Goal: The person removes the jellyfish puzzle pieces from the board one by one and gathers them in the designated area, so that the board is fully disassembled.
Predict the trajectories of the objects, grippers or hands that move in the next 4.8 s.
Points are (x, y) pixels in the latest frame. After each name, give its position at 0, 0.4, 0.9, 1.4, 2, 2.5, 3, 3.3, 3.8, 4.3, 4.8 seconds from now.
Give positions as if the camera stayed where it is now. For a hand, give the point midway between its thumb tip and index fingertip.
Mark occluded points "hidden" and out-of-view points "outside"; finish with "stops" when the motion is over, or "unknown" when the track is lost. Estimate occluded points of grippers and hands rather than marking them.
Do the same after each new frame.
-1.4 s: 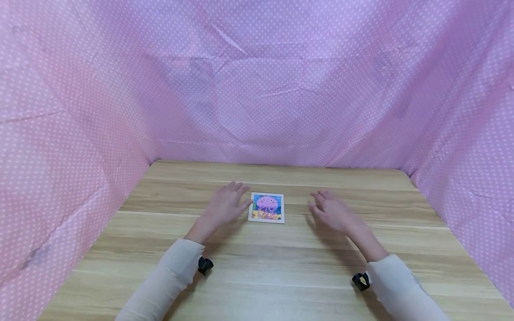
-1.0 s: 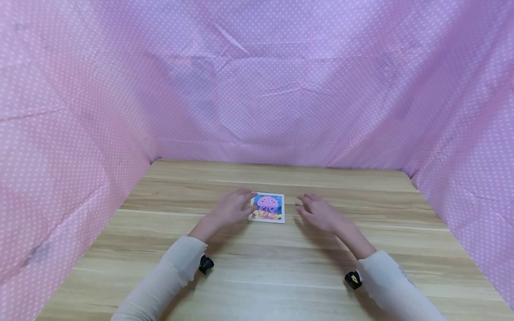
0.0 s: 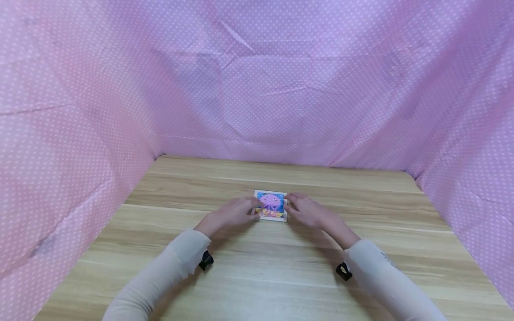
left hand: (260, 214) (262, 216) (258, 220) (257, 221) (261, 223) (262, 227) (261, 227) (258, 224) (254, 220) (257, 221) (257, 222)
right hand: (283, 202) (275, 201) (263, 199) (259, 197) (258, 198) (258, 201) (257, 199) (255, 198) (259, 193) (255, 194) (255, 197)

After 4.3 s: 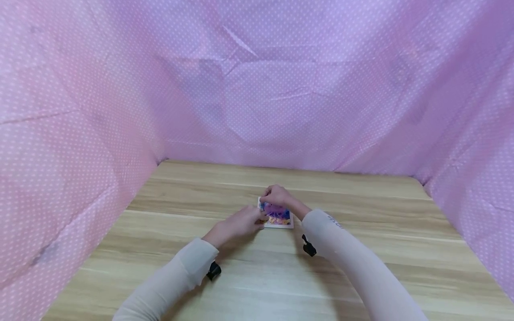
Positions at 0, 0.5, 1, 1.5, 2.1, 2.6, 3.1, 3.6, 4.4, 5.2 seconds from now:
blue and pink corner puzzle piece: (264, 204) (264, 207) (264, 208) (265, 203) (268, 202) (278, 201) (293, 203) (306, 205) (309, 210) (310, 212)
right hand: (260, 201) (261, 205) (258, 206) (261, 200) (266, 200) (278, 197) (294, 201) (307, 203) (310, 209) (311, 210)

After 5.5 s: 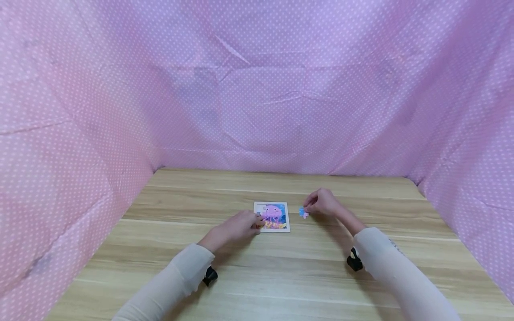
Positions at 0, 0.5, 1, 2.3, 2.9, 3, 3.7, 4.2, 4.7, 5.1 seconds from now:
pink jellyfish head puzzle piece: (272, 209) (272, 209) (272, 209) hidden (270, 209) (270, 209) (269, 207) (270, 205) (277, 201) (289, 202)
right hand: (304, 210) (294, 200) (276, 200) (261, 208) (262, 207) (263, 207) (266, 207) (267, 207) (276, 200) (289, 200)

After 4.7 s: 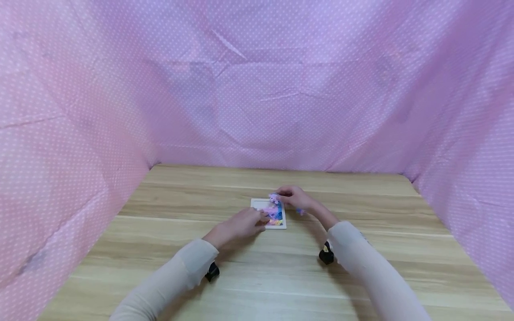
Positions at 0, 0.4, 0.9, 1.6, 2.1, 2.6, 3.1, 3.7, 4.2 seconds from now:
pink jellyfish head puzzle piece: (275, 198) (286, 199) (298, 202) (316, 205) (315, 208) stops
right hand: (273, 197) (286, 198) (300, 200) (319, 205) (317, 207) (318, 209) (320, 203) (302, 199) (284, 199)

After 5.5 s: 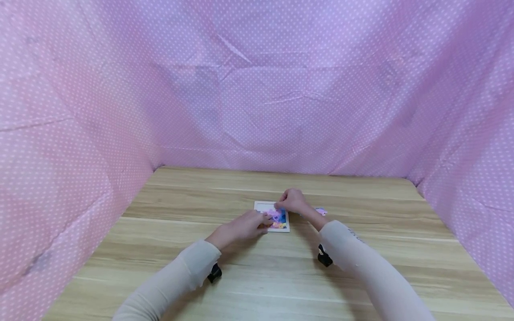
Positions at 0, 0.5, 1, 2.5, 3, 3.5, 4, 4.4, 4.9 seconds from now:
mostly blue corner puzzle piece: (281, 210) (281, 208) (282, 206) (320, 203) (333, 207) (335, 210) stops
right hand: (277, 207) (277, 205) (281, 204) (321, 201) (334, 204) (336, 209) (335, 208) (336, 208) (326, 204)

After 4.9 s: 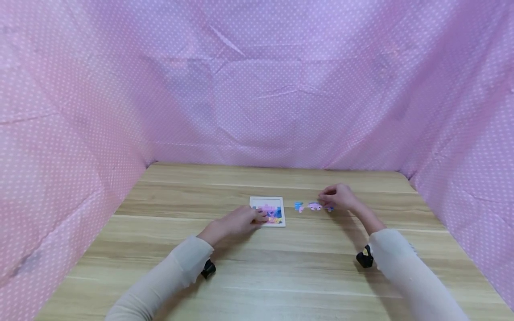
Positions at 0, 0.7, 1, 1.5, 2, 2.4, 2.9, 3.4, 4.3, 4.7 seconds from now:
pink and dark blue edge puzzle piece: (276, 211) (276, 211) (276, 211) (276, 211) (275, 211) (276, 210) (276, 210) (276, 210) (276, 210) (278, 199)
right hand: (320, 199) (289, 199) (282, 200) (277, 208) (276, 211) (277, 210) (276, 208) (277, 207) (276, 208) (281, 199)

